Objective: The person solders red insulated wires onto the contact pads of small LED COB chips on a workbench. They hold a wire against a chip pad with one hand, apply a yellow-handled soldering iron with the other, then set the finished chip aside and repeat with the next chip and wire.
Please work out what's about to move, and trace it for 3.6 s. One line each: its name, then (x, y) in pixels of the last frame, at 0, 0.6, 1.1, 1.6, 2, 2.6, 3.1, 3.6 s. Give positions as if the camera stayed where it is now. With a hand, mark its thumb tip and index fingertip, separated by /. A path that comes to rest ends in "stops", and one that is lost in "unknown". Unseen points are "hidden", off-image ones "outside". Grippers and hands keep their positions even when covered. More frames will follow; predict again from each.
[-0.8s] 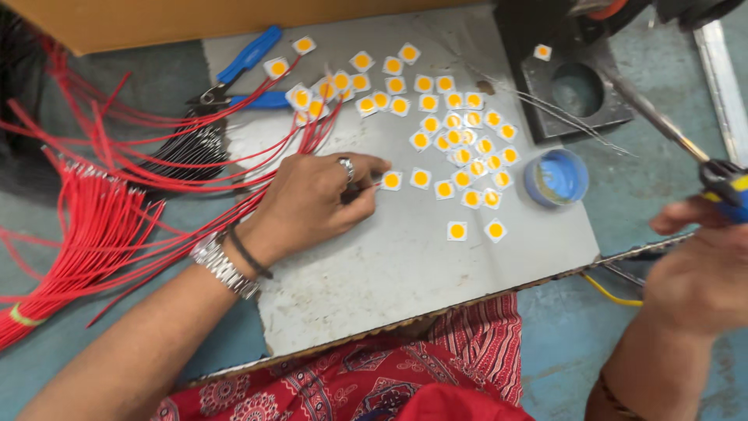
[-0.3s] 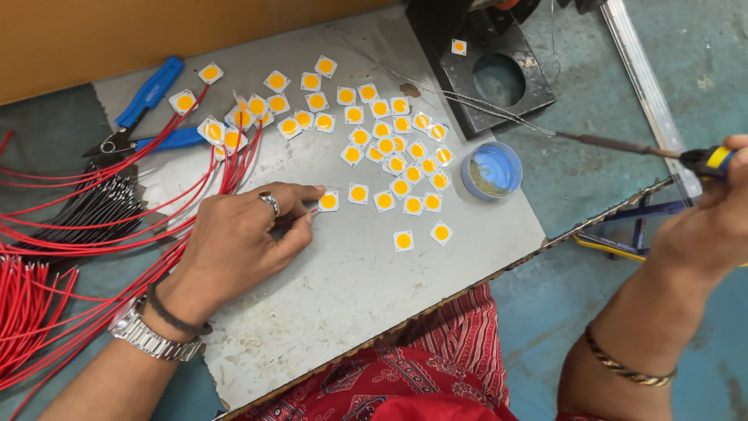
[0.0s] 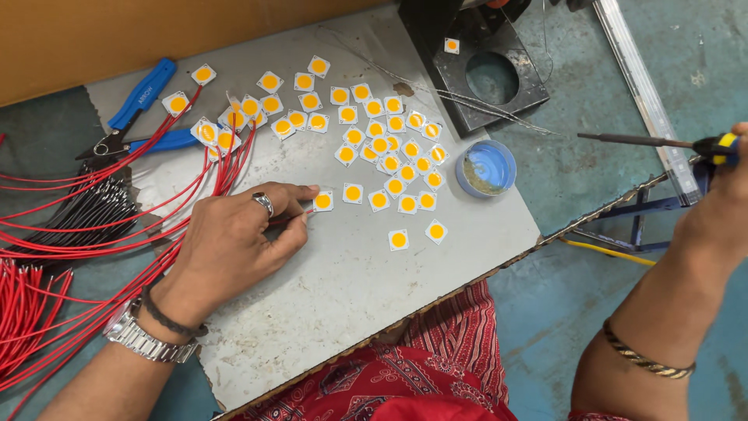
yellow and blue soldering iron: (697, 145) (673, 140) (670, 139) (656, 134) stops
right hand: outside/(730, 131) (726, 136)/(695, 135) (719, 135)/(693, 136) (696, 133)/(681, 131) (680, 137)/(671, 136) (690, 141)/(677, 138) (696, 145)/(680, 139) (691, 141)/(679, 137)

